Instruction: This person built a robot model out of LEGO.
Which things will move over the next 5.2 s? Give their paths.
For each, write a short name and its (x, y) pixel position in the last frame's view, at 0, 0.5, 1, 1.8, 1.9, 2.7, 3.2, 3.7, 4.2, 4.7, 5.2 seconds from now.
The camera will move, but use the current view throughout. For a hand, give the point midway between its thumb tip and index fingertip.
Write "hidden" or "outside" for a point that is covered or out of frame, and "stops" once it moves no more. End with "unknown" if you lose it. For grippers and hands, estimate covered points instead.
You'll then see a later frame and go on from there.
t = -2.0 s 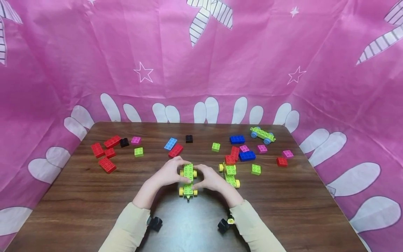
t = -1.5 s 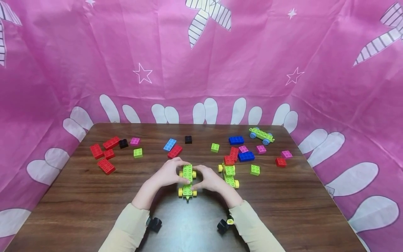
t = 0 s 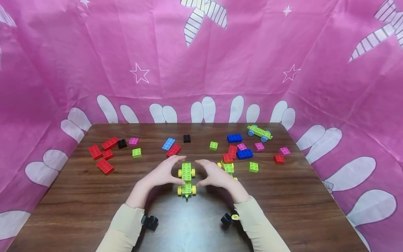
small square red LEGO brick: (279, 159) (279, 159) (279, 159) (279, 159) (279, 159) (277, 158) (268, 146) (243, 139) (211, 145) (192, 156) (186, 162)
right hand: (199, 174) (224, 153) (268, 147) (285, 158) (285, 158) (283, 158) (274, 147) (247, 138) (213, 145) (194, 157) (188, 164)

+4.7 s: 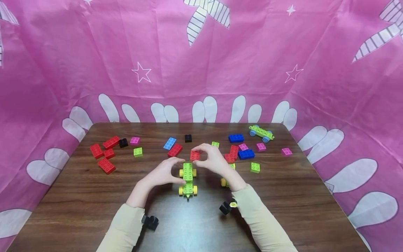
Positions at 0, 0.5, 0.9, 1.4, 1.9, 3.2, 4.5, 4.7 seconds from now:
small square red LEGO brick: (195, 155) (189, 162) (188, 163) stops
right hand: (196, 157) (190, 163) stops

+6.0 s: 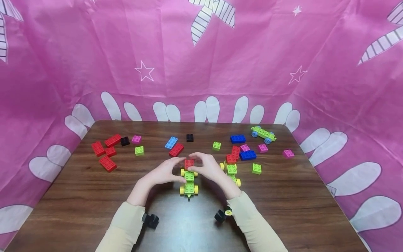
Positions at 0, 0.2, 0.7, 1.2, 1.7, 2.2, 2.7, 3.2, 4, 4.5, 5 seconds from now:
lime green wheeled LEGO base with yellow wheels: (190, 184) (190, 184) (190, 184) (189, 184) (185, 183) (168, 180) (150, 179) (144, 178) stops
long lime green LEGO brick: (190, 174) (190, 174) (190, 174) (189, 176) (185, 175) (166, 172) (149, 171) (143, 169) stops
small square red LEGO brick: (189, 164) (189, 164) (189, 164) (189, 164) (186, 163) (166, 160) (149, 159) (144, 159) stops
left hand: (190, 171) (190, 167) (195, 166) (196, 166) (192, 165) (172, 163) (154, 162) (148, 160) (147, 153) (158, 137) (169, 130)
right hand: (191, 163) (193, 164) (195, 166) (196, 167) (195, 167) (196, 168) (195, 170) stops

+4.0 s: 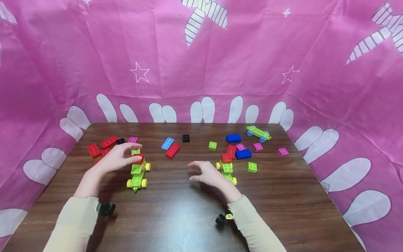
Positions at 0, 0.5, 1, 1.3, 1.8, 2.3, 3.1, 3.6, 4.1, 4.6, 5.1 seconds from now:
light blue LEGO brick: (167, 143) (167, 143) (167, 143) (167, 143) (167, 143) (169, 143) (168, 138) (168, 134) (181, 142) (184, 153) (189, 162)
left hand: (143, 154) (154, 137) (165, 131) (168, 133) (171, 142) (172, 144) (171, 140) (173, 135) (186, 143) (189, 153) (192, 162)
right hand: (191, 174) (192, 173) (192, 172) (190, 174) (191, 174) (190, 174) (190, 174) (193, 168) (197, 163) stops

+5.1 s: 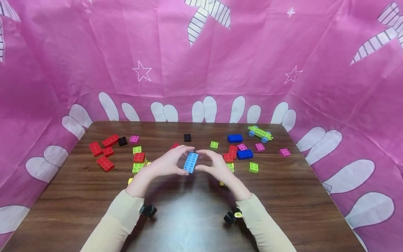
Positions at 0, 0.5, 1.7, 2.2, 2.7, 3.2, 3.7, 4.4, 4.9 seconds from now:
light blue LEGO brick: (191, 162) (193, 168) (191, 177) (191, 172) (190, 180) (191, 190) (191, 192) stops
left hand: (194, 162) (195, 167) (191, 180) (192, 178) (191, 183) (191, 194) (191, 197) (189, 198) (189, 194)
right hand: (199, 160) (202, 167) (198, 175) (199, 172) (199, 182) (200, 192) (200, 196) stops

